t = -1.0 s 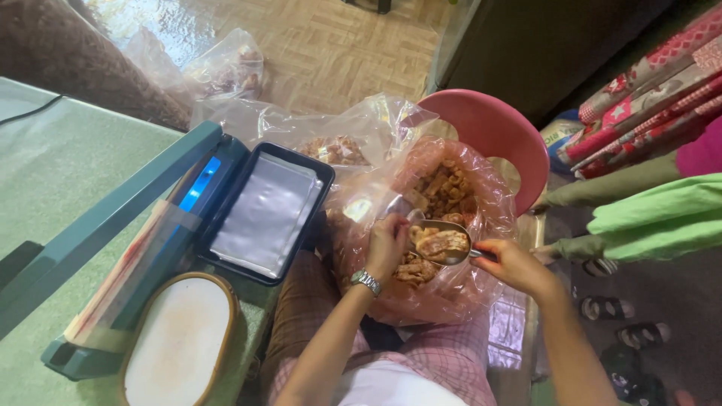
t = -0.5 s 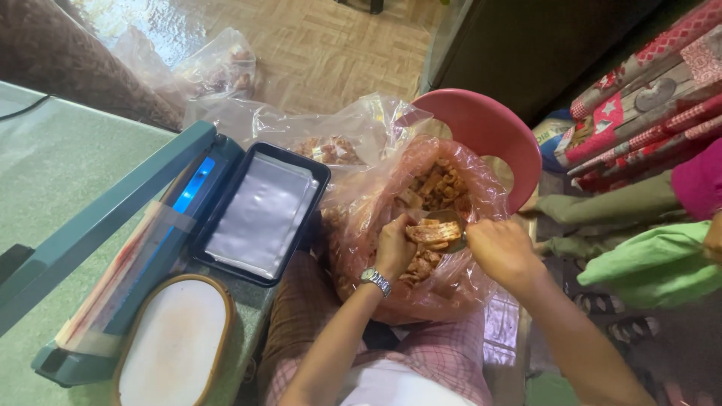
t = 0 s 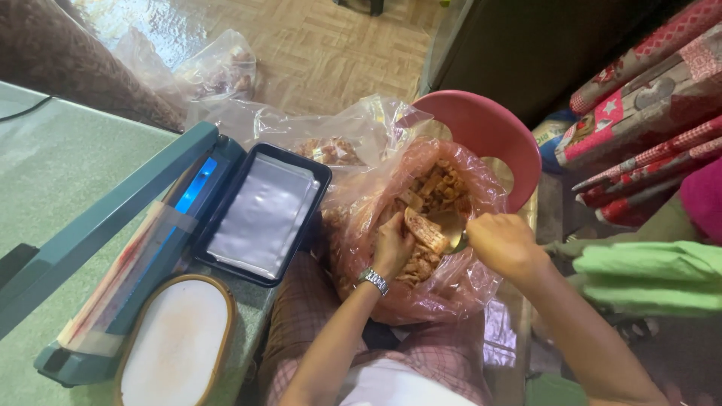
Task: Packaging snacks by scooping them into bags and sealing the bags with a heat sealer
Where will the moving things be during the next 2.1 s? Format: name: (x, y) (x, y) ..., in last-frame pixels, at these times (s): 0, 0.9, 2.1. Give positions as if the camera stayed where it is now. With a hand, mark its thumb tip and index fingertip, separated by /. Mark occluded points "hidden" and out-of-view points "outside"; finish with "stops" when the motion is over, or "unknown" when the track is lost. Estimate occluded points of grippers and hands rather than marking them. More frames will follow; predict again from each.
metal scoop: (448, 231) (431, 253) (404, 258)
small clear snack bag: (424, 230) (404, 224) (423, 236)
left hand: (414, 230)/(412, 224) (384, 222)/(388, 216) (395, 222)/(396, 218)
right hand: (482, 242)/(483, 251) (460, 272)/(461, 267) (442, 239)/(438, 232)

